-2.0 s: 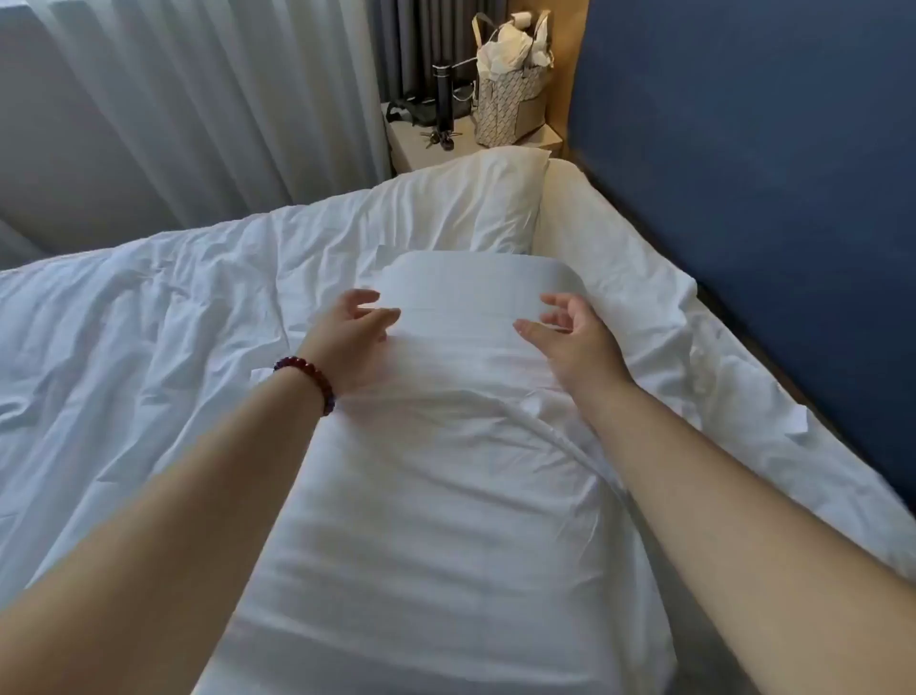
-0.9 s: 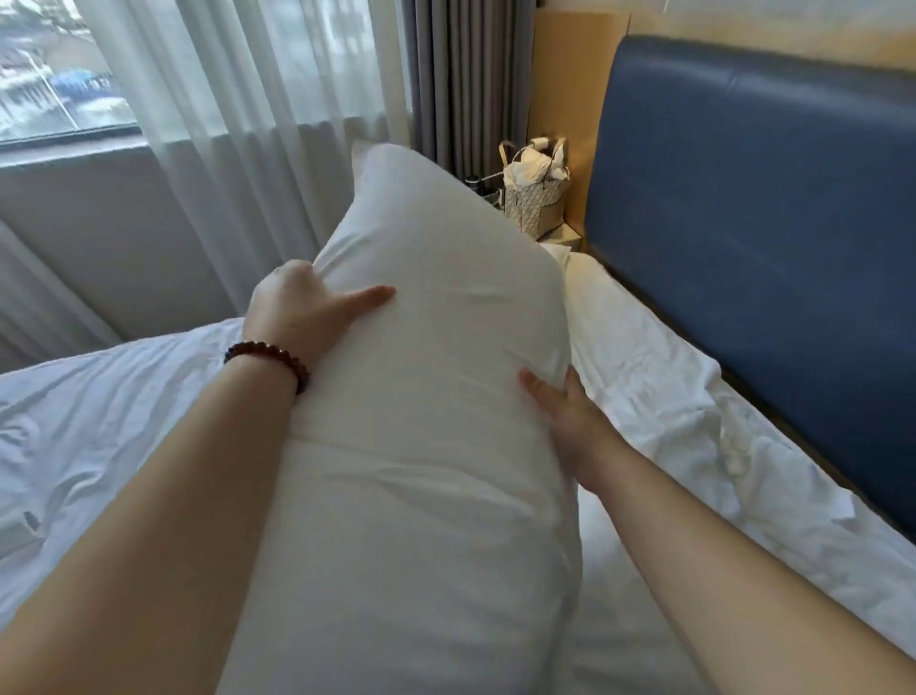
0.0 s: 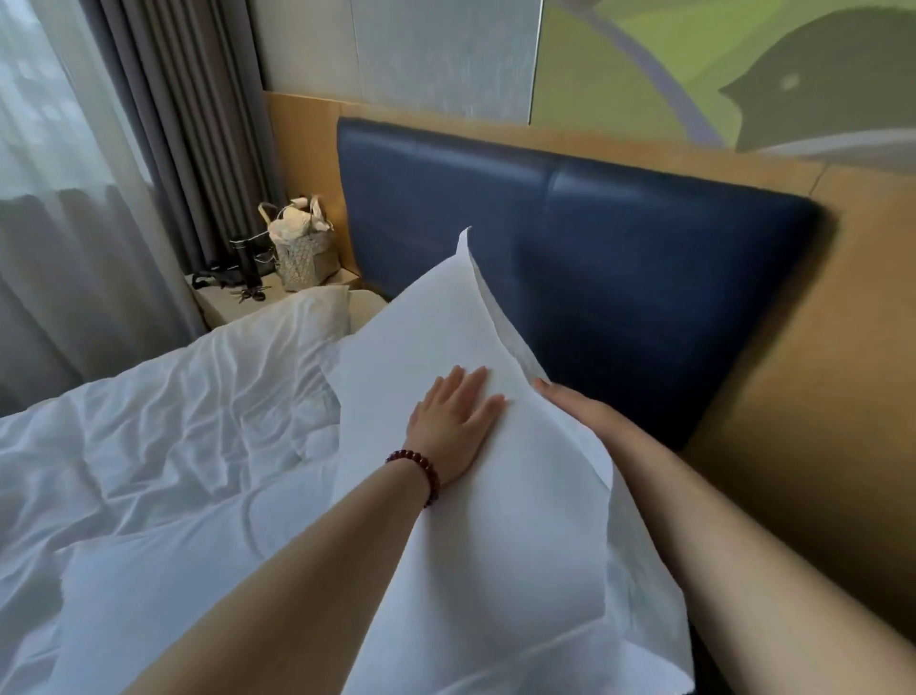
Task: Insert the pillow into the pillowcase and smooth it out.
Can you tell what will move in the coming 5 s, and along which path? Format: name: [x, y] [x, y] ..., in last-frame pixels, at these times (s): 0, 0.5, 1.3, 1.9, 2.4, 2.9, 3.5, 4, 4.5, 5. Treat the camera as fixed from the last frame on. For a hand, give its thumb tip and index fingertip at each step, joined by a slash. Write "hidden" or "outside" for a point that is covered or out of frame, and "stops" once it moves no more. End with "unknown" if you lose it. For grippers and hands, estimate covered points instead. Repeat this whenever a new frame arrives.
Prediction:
smooth white pillow with flanged edge: [494, 509] [506, 463] [473, 459] [377, 342] [360, 248] [374, 229] [375, 295] [394, 321] [398, 323] [390, 318]
left hand: [498, 394]/[485, 364] [458, 382]/[434, 391] [391, 376]/[366, 411] [306, 267]/[288, 289] [292, 193]/[272, 205] [322, 209]/[312, 206] [358, 294]/[354, 285] [403, 320]/[392, 320] [381, 348]/[367, 339] [344, 353]/[321, 390]
right hand: [533, 381]/[523, 384] [511, 370]/[522, 393] [511, 366]/[522, 375] [454, 300]/[472, 294] [423, 240]/[455, 234] [398, 250]/[437, 243] [397, 316]/[428, 315] [415, 350]/[428, 358] [425, 331]/[453, 332] [409, 311]/[440, 320]

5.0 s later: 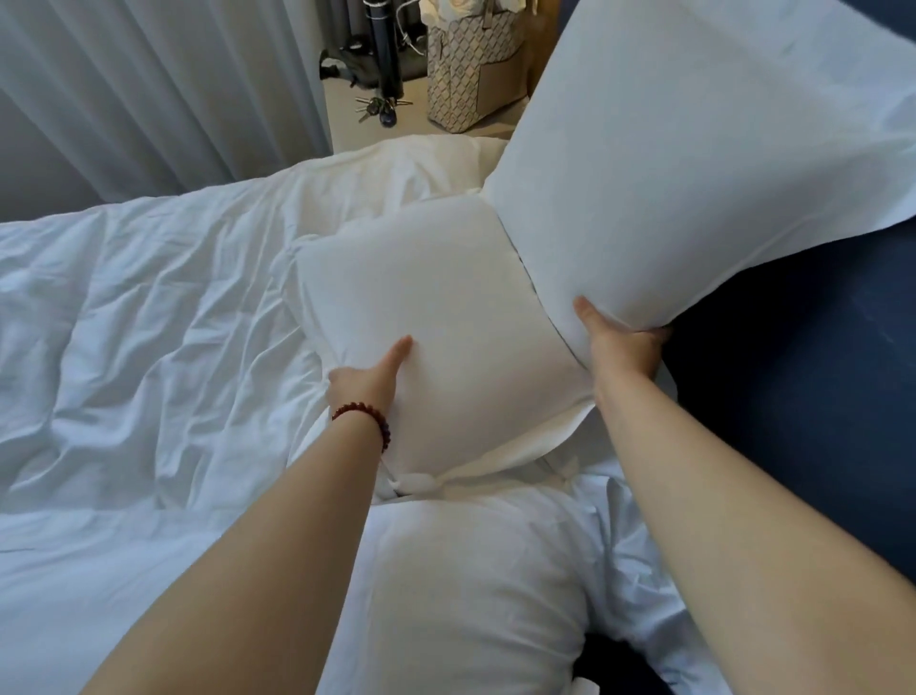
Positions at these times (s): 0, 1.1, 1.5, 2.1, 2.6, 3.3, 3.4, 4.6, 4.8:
smooth white pillow with flanged edge: [537, 279] [535, 297] [551, 281] [563, 274] [550, 304] [537, 282] [532, 285] [510, 303] [505, 304]
left hand: [409, 335]/[361, 372] [467, 370]/[432, 311] [582, 287]/[544, 308] [595, 280]/[551, 281] [525, 347]/[511, 303] [448, 281]/[432, 242] [433, 295]/[421, 255] [324, 419]/[322, 443] [296, 433]/[298, 449]
right hand: [578, 293]/[641, 313] [590, 347]/[665, 348] [734, 321]/[750, 337] [714, 305]/[706, 339] [646, 364]/[627, 389] [474, 264]/[497, 225] [447, 303]/[464, 262] [396, 416]/[400, 357] [395, 416]/[402, 356]

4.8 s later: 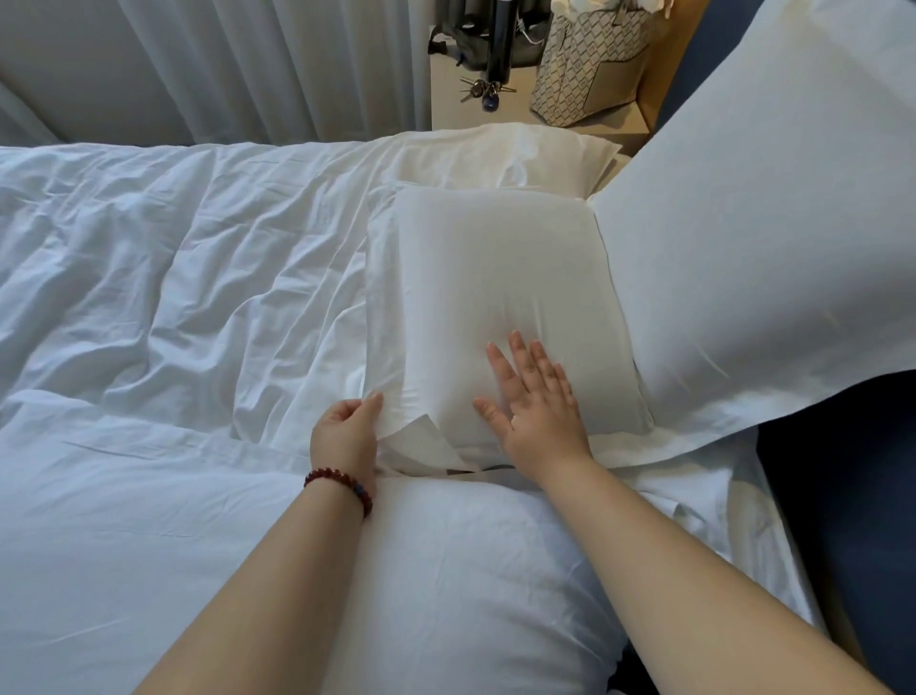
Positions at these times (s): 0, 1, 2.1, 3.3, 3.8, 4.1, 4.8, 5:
smooth white pillow with flanged edge: [618, 308] [613, 301] [612, 264] [660, 283] [700, 301] [708, 302] [692, 323] [700, 323]
left hand: [379, 395]/[378, 411] [491, 228]/[470, 201] [500, 240]/[473, 216] [596, 310]/[583, 278] [782, 181]/[789, 164] outside outside/[908, 201] outside
right hand: [483, 398]/[494, 341] [497, 234]/[502, 187] [521, 184]/[532, 176] [628, 284]/[644, 257] [892, 139]/outside [907, 201]/outside outside outside

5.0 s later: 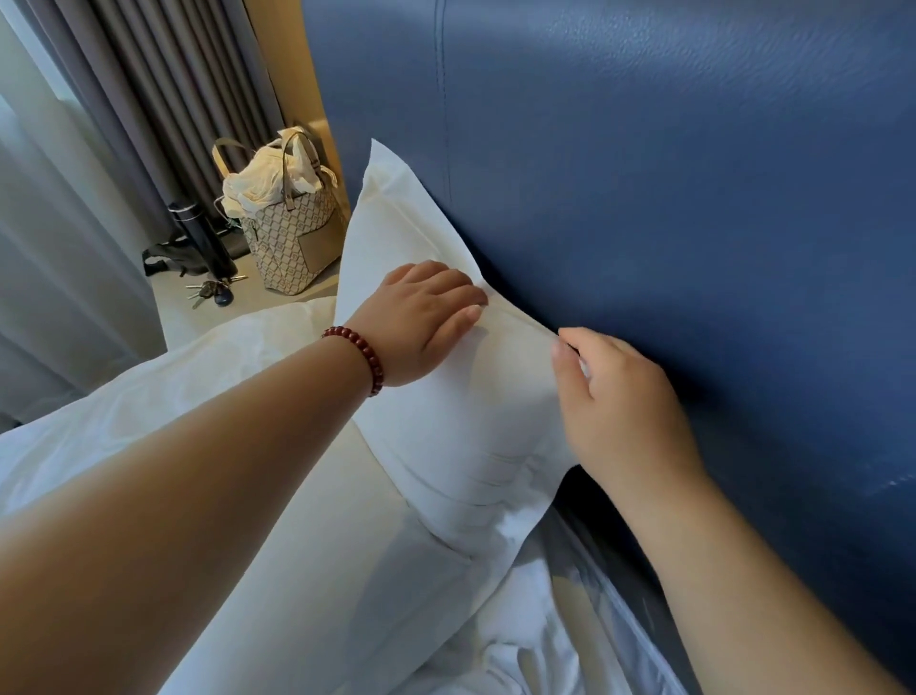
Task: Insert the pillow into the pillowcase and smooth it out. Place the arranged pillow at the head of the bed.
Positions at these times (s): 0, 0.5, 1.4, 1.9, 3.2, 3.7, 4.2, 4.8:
smooth white pillow with flanged edge: [401, 480] [401, 471] [374, 428] [370, 428] [351, 504] stops
left hand: [475, 302]/[485, 301] [480, 300]/[495, 300] [425, 220]/[428, 230] [403, 208]/[402, 215] unknown
right hand: [564, 342]/[558, 344] [472, 331]/[509, 336] [446, 307]/[490, 318] [422, 273]/[467, 297] outside unknown

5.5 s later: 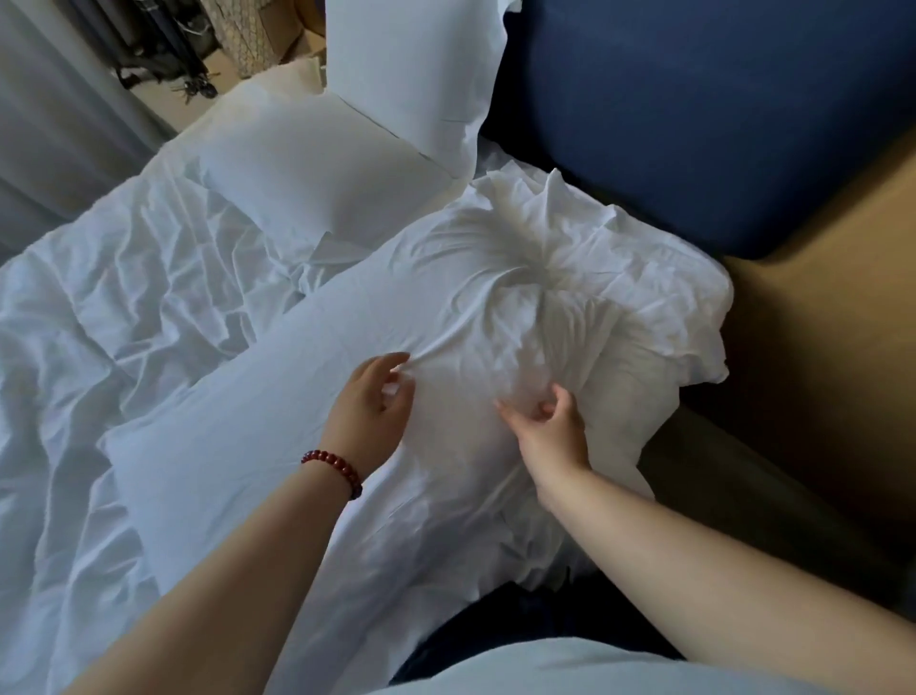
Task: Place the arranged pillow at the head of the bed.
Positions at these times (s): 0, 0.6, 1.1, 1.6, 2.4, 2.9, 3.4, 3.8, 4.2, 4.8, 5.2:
wrinkled white pillow: [351, 423] [390, 400] [403, 390] [605, 269] [685, 253] [540, 290] [353, 315] [313, 235] [491, 199] [540, 189] [553, 190]
left hand: [406, 381]/[408, 357] [365, 313]/[323, 294] [366, 279]/[333, 278] [509, 143]/[454, 129] [593, 102]/[522, 104] [496, 133]/[489, 159] [358, 101]/[392, 136] outside/[311, 28] [459, 80]/[469, 107] [536, 180]/[547, 173] [539, 191]/[558, 186]
right hand: [493, 400]/[547, 382] [474, 367]/[559, 380] [516, 341]/[611, 317] [782, 184]/outside [875, 172]/outside [699, 229]/[860, 183] [615, 182]/[809, 94] outside [690, 111]/[794, 54] [543, 201]/[572, 203] [532, 195]/[577, 206]

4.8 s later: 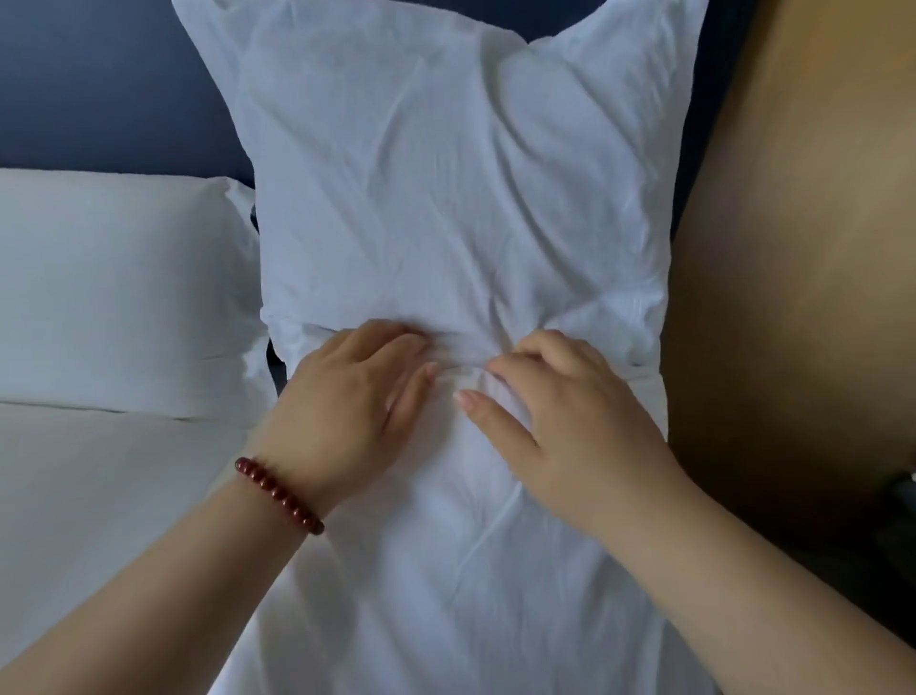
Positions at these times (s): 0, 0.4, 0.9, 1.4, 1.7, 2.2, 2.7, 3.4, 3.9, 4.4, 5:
wrinkled white pillow: [465, 365] [456, 368] [455, 381] [460, 392] [457, 397] [459, 402] [463, 398] [485, 400] [486, 401] [487, 425] [477, 457]
left hand: [426, 364]/[426, 352] [426, 382]/[432, 368] [421, 380]/[431, 380] [438, 408]/[457, 390] [381, 397]/[385, 385] [350, 394]/[358, 411] [605, 424]/[592, 396] [631, 423]/[612, 395] [641, 438]/[611, 404] [689, 632]/[646, 518] outside/[636, 625]
right hand: [474, 384]/[490, 373] [418, 391]/[469, 381] [457, 387]/[491, 381] [444, 424]/[448, 396] [526, 412]/[523, 392] [591, 414]/[578, 411] [648, 398]/[641, 402] [648, 403]/[635, 422] [676, 470]/[668, 488] [674, 573]/[660, 592] outside

